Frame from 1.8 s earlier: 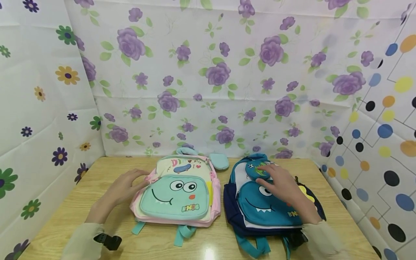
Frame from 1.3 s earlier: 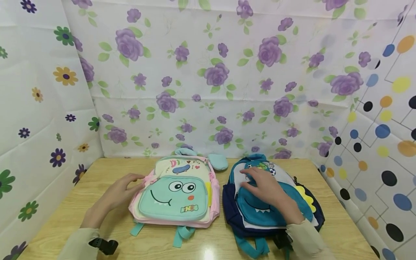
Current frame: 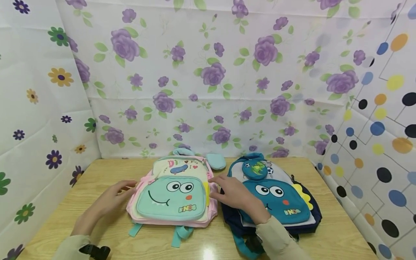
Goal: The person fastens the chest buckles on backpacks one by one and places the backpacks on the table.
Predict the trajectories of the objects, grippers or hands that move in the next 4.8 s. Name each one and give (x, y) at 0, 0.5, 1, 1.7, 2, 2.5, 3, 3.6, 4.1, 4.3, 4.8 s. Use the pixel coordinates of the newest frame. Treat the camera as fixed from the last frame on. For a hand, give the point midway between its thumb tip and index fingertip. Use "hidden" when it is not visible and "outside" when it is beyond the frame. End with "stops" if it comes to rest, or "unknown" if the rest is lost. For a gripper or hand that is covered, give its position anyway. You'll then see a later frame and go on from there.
pink and mint dinosaur backpack: (174, 191) (174, 191) (172, 191) (172, 191) (172, 192) (172, 191) (172, 188) (171, 186) (171, 184) stops
left hand: (136, 184) (135, 184) (138, 184) (143, 182) (144, 182) (144, 181) (144, 175) (144, 170) (143, 168) (144, 168) (147, 166)
right hand: (207, 186) (198, 190) (193, 194) (193, 195) (193, 195) (192, 196) (191, 196) (191, 196) (190, 197) stops

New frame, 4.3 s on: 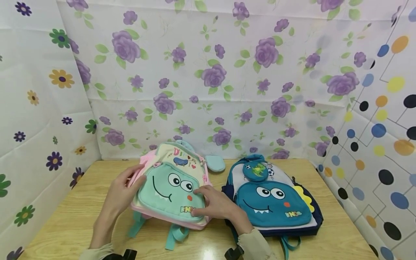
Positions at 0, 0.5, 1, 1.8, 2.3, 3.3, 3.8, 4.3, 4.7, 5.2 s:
pink and mint dinosaur backpack: (172, 185) (172, 183) (171, 183) (170, 182) (167, 181) (164, 181) (162, 181) (165, 182) (167, 182) (170, 182)
left hand: (145, 170) (148, 167) (148, 166) (152, 159) (156, 155) (171, 150) (177, 149) (187, 149) (189, 149) (192, 149)
right hand: (190, 199) (189, 200) (187, 200) (183, 200) (179, 200) (170, 199) (165, 199) (167, 202) (181, 192) (192, 182)

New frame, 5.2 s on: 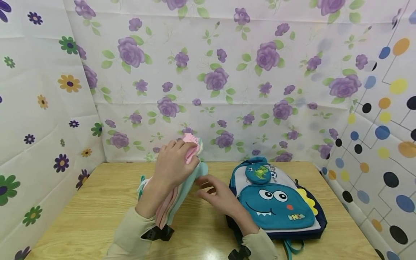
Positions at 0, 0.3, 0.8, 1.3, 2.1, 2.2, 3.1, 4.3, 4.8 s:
pink and mint dinosaur backpack: (172, 183) (173, 183) (177, 182) (182, 181) (188, 183) (188, 183) (192, 184) (191, 188) (189, 190)
left hand: (194, 150) (195, 151) (200, 152) (209, 157) (199, 160) (193, 161) (164, 175) (162, 185) (160, 185)
right hand: (194, 184) (199, 178) (203, 172) (207, 170) (215, 167) (216, 167) (220, 167) (220, 174) (220, 185)

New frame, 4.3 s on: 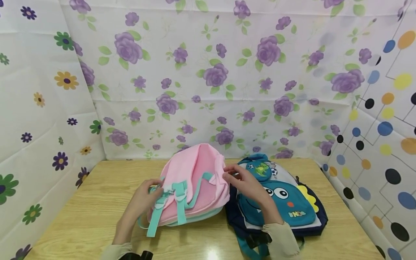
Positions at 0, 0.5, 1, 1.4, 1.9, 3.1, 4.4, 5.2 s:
pink and mint dinosaur backpack: (191, 186) (189, 188) (187, 189) (185, 189) (184, 190) stops
left hand: (161, 183) (160, 183) (159, 183) (159, 183) (159, 183) (164, 183) (168, 192) (167, 195)
right hand: (220, 172) (220, 183) (218, 188) (216, 190) (216, 193) (195, 184) (171, 191) (168, 194)

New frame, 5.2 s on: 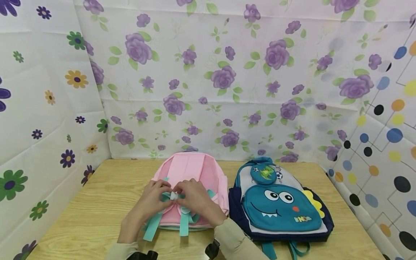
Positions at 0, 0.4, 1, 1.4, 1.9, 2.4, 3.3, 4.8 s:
left hand: (172, 196) (173, 195) (173, 194) (172, 191) (172, 190) (172, 186) (175, 188) (177, 191)
right hand: (173, 195) (174, 195) (176, 193) (180, 192) (184, 190) stops

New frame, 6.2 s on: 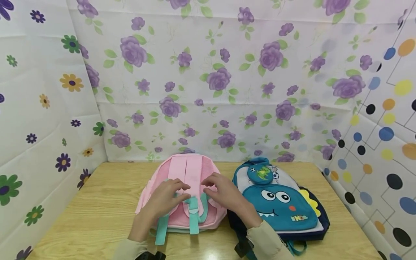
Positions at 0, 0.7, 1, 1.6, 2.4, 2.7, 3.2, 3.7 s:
left hand: (189, 190) (199, 193) (207, 194) (221, 196) (235, 198) (242, 199) (244, 201) (247, 205)
right hand: (201, 186) (219, 186) (227, 186) (245, 185) (265, 182) (272, 181) (282, 181) (292, 182)

